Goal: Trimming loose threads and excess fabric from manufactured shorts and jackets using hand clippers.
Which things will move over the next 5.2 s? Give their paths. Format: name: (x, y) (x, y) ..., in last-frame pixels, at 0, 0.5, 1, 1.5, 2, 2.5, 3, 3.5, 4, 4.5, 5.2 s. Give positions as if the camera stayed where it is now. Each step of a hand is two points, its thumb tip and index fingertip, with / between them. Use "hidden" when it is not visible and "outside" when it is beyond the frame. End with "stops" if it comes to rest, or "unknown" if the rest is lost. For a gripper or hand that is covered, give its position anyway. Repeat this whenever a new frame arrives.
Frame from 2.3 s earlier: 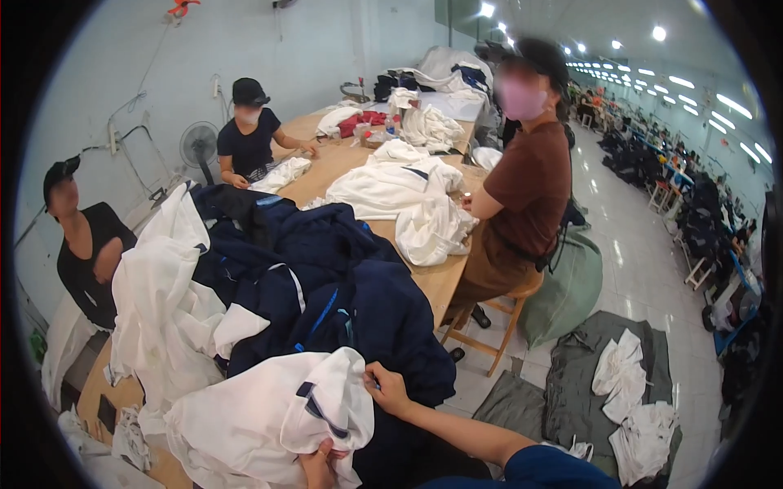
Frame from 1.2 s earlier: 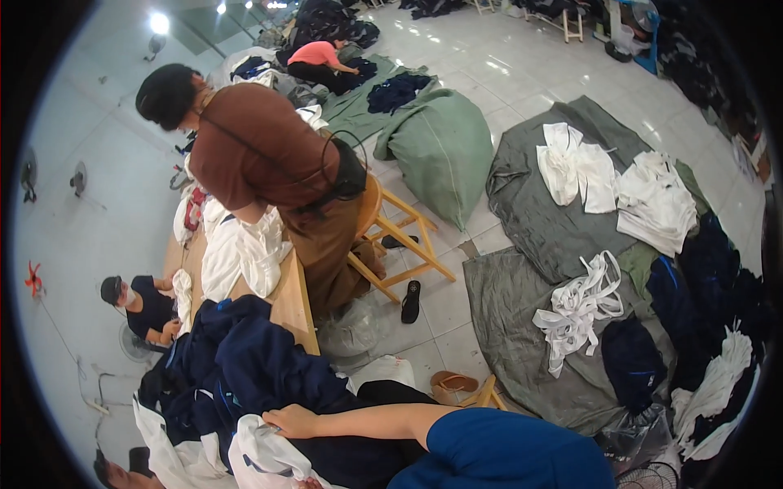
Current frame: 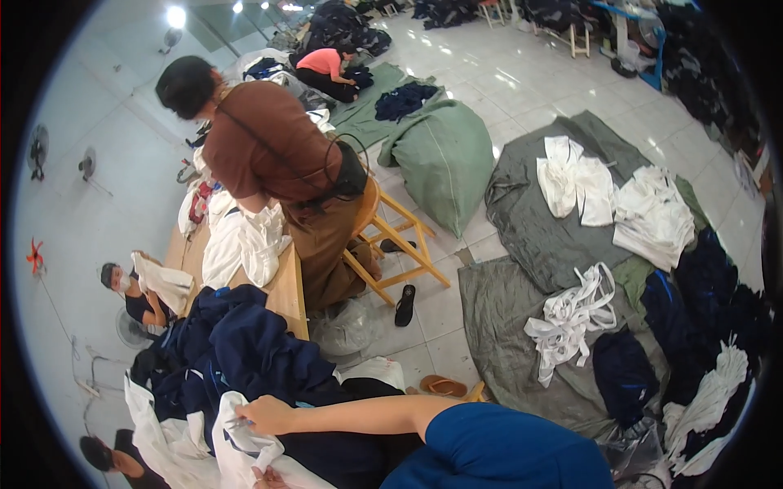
white shorts with navy side stripe: (251, 450) (248, 440) (260, 462) (268, 480) (266, 484) outside outside (231, 469) (257, 470) (245, 488) (251, 484)
blue-handled thread clippers: (245, 421) (272, 469) (280, 432) (294, 414) (246, 409) (263, 406) (292, 468) (165, 398) (238, 383) (252, 467) (264, 472)
left hand: (253, 470)/(262, 467) (267, 486)/(271, 475) outside outside (289, 468)/(284, 462) (219, 483)/(201, 477) outside outside outside (265, 470)/(254, 464) (284, 485)/(279, 473)
right hand: (248, 425)/(243, 418) (281, 471)/(276, 464) (274, 445)/(282, 439) (299, 430)/(299, 429) (246, 419)/(249, 416) (263, 417)/(265, 416) (296, 480)/(294, 475) (164, 412)/(165, 398) (240, 400)/(244, 391) (253, 477)/(251, 478) (268, 482)/(264, 477)

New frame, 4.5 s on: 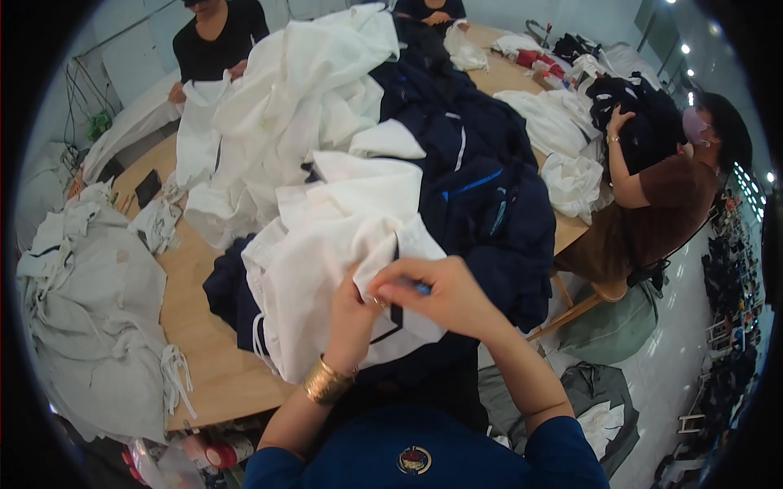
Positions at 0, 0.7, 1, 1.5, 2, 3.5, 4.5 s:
white shorts with navy side stripe: (336, 257) (340, 255) (349, 244) (352, 261) (342, 261) (352, 251) (356, 271)
blue-handled thread clippers: (417, 287) (401, 296) (407, 286) (499, 277) (474, 303) (469, 306) (513, 280)
left hand: (396, 291)/(383, 257) (359, 305)/(373, 290) (332, 259)/(343, 245) (314, 288)/(328, 271) (311, 290)/(332, 273) (368, 298)/(357, 250) (263, 275)/(282, 267)
right hand: (394, 290)/(384, 281) (384, 306)/(388, 296) (404, 293)/(404, 273) (475, 271)/(473, 263) (442, 299)/(451, 271) (437, 302)/(444, 272) (487, 273)/(486, 262)

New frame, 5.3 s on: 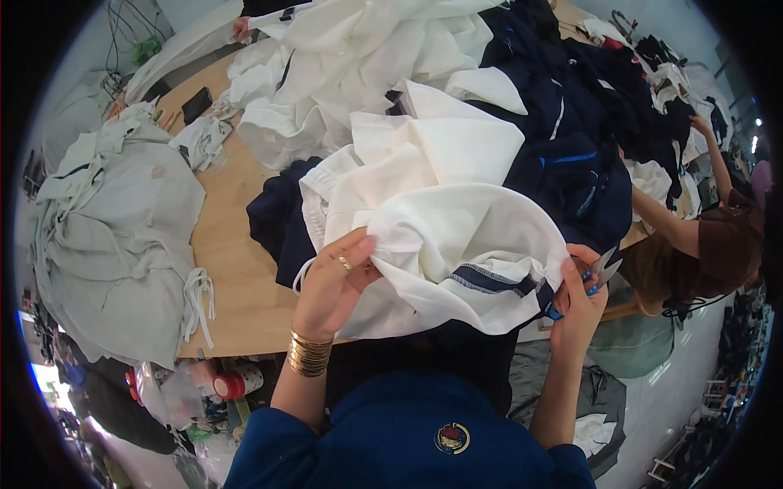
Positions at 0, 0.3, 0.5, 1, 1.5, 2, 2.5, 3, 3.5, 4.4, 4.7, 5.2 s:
white shorts with navy side stripe: (428, 214) (426, 212) (426, 213) (432, 205) (430, 209) (431, 210) (434, 211) (439, 209) stops
blue-handled thread clippers: (595, 279) (591, 278) (594, 277) (514, 307) (534, 299) (531, 320) (518, 307) (530, 305) (523, 302) (514, 300) (515, 302) (522, 314)
left hand: (365, 236)/(389, 227) (381, 237)/(400, 225) (392, 244)/(407, 237) (452, 269)/(449, 259) (469, 276)/(463, 240) (468, 278)/(463, 242) (484, 291)/(491, 279) stops
right hand: (569, 261)/(571, 248) (565, 262)/(567, 249) (565, 259)/(568, 246) (471, 285)/(485, 263) (497, 280)/(508, 271) (491, 304)/(511, 278) (506, 305)/(507, 282) (509, 308)/(528, 286) (506, 306)/(527, 292) (498, 305)/(520, 291) stops

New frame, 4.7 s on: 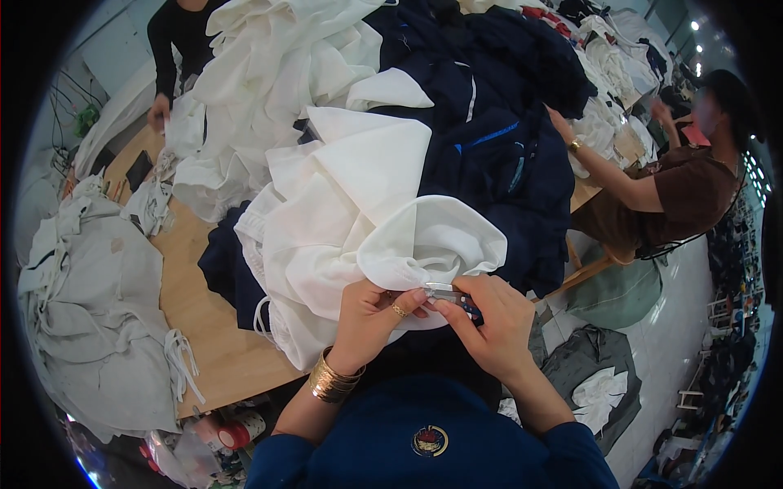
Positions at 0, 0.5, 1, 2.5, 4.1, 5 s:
blue-handled thread clippers: (454, 298) (465, 307) (500, 295) (468, 314) (465, 294) (470, 291)
left hand: (422, 294)/(427, 282) (420, 296)/(425, 281) (420, 292)/(425, 278) (433, 283)/(437, 273) (435, 290)/(426, 261) (430, 280)/(429, 258)
right hand: (439, 305)/(457, 288) (438, 305)/(455, 288) (462, 284)/(469, 272) (461, 314)/(457, 290) (448, 299)/(466, 281) (452, 296)/(468, 276)

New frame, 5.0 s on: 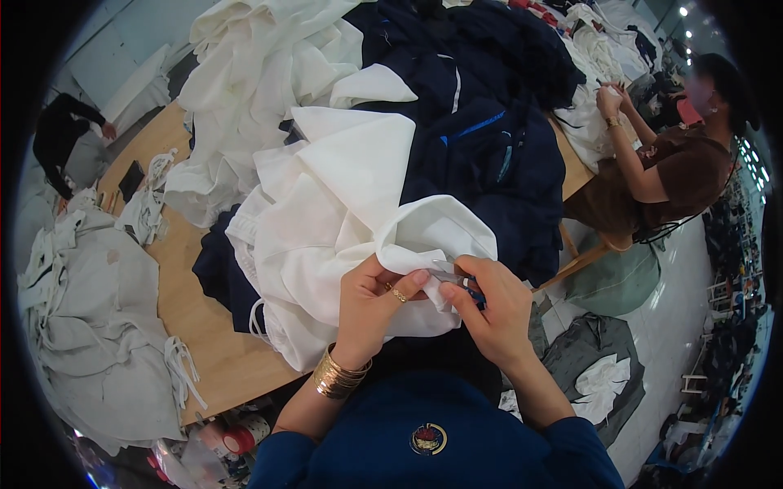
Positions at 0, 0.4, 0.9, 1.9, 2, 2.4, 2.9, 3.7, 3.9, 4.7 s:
white shorts with navy side stripe: (349, 232) (350, 231) (349, 231) (351, 232) (351, 232) (351, 232) (349, 231) (350, 234) (351, 256) (347, 232)
blue-handled thread clippers: (462, 282) (458, 280) (470, 278) (461, 277) (466, 284) (464, 279) (466, 285) (479, 295) (501, 273) (492, 295)
left hand: (421, 273)/(419, 251) (422, 274)/(422, 253) (421, 274)/(422, 255) (423, 274)/(416, 247) (423, 274)/(417, 248) (423, 275)/(418, 249) (422, 273)/(415, 247) (420, 233)/(422, 206) (412, 243)/(403, 238) (432, 290)/(421, 275)
right hand: (444, 288)/(459, 268) (442, 286)/(457, 267) (447, 286)/(462, 268) (443, 286)/(461, 275) (442, 286)/(461, 275) (443, 284)/(461, 273) (441, 286)/(458, 273) (450, 287)/(456, 273) (468, 272)/(459, 274) (456, 288)/(463, 265)

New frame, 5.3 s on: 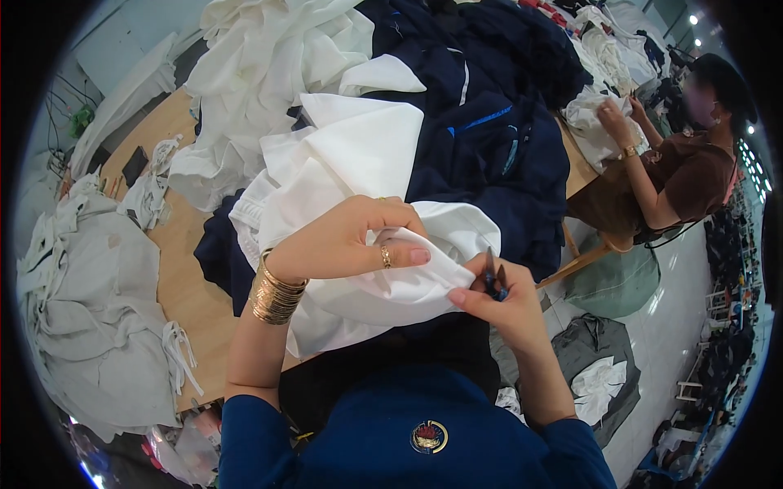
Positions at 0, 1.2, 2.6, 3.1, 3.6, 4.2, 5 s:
white shorts with navy side stripe: (355, 214) (350, 210) (349, 209) (353, 226) (399, 218) (356, 228) (349, 232)
blue-handled thread clippers: (493, 278) (465, 264) (493, 275) (511, 262) (588, 183) (573, 200) (475, 175)
left hand: (426, 258)/(420, 250) (434, 246)/(421, 263) (434, 245)/(417, 256) (267, 119)/(281, 126) (288, 180)/(287, 156) (284, 305)/(276, 284) (313, 306)/(296, 271)
right hand: (448, 296)/(455, 289) (448, 284)/(456, 242) (444, 285)/(460, 264) (474, 275)/(483, 281) (575, 181)/(584, 182) (546, 186)/(550, 184) (451, 173)/(464, 166)

